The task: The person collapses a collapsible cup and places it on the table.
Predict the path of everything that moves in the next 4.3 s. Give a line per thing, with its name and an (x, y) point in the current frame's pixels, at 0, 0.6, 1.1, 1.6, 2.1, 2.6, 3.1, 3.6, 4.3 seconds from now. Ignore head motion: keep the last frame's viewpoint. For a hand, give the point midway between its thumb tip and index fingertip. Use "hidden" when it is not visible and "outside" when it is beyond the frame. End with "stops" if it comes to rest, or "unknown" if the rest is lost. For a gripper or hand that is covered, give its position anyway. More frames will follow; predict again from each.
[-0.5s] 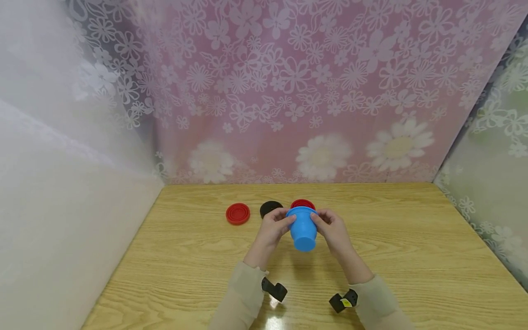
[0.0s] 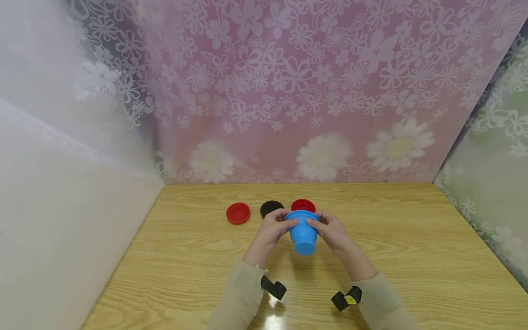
blue collapsible cup: (303, 232) (302, 229) (302, 226) (307, 221) (305, 219) (298, 214) (299, 214) (299, 213) (295, 209)
left hand: (302, 216) (301, 214) (301, 213) (300, 213) (300, 211) (293, 207) (295, 207) (295, 206) (290, 203)

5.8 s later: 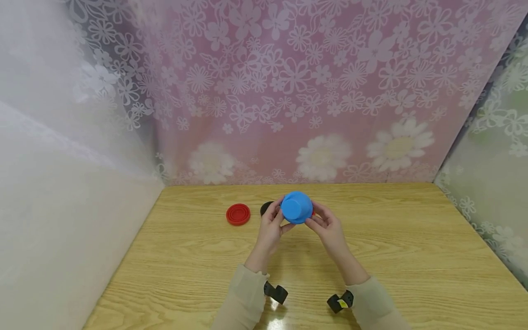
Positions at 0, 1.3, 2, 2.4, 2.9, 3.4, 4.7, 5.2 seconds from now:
blue collapsible cup: (296, 207) (299, 218) (300, 222) (301, 225) (300, 226) (298, 225) stops
left hand: (289, 202) (291, 213) (296, 208) stops

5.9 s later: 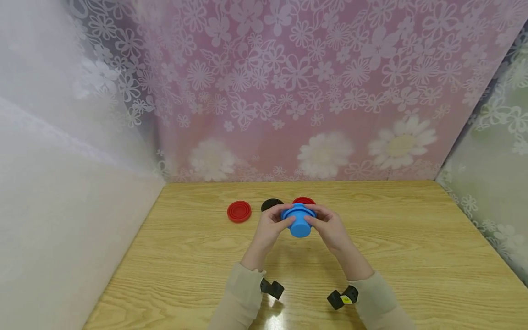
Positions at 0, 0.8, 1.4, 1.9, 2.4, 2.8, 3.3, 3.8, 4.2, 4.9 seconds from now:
blue collapsible cup: (299, 220) (299, 220) (297, 218) (300, 216) (300, 215) (297, 214) (296, 213) (295, 209) stops
left hand: (300, 212) (300, 211) (297, 209) (297, 209) (298, 210) (295, 207) (293, 205) (289, 202) (288, 205) (286, 200)

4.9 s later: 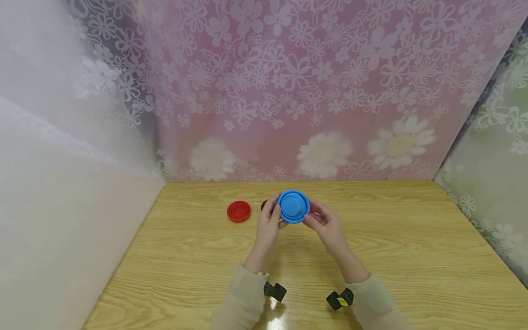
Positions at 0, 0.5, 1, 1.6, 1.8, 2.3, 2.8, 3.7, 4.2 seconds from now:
blue collapsible cup: (294, 207) (295, 208) (296, 212) (296, 219) (296, 220) (296, 222) stops
left hand: (286, 199) (286, 201) (287, 209) (289, 214) (291, 213) (296, 209) stops

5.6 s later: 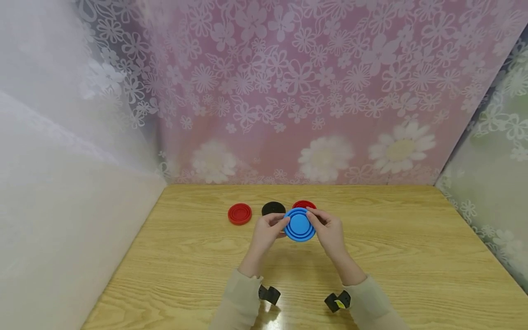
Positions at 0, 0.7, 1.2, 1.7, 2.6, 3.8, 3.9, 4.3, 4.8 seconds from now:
blue collapsible cup: (299, 225) (294, 218) (294, 217) (295, 216) (292, 215) (321, 212) (324, 212) (332, 213) (339, 217)
left hand: (294, 216) (289, 212) (288, 212) (286, 211) (282, 211) (312, 212) (316, 212) (326, 215) (333, 218)
right hand: (311, 211) (312, 212) (312, 212) (315, 211) (312, 211) (339, 209) (342, 208) (349, 208) (356, 212)

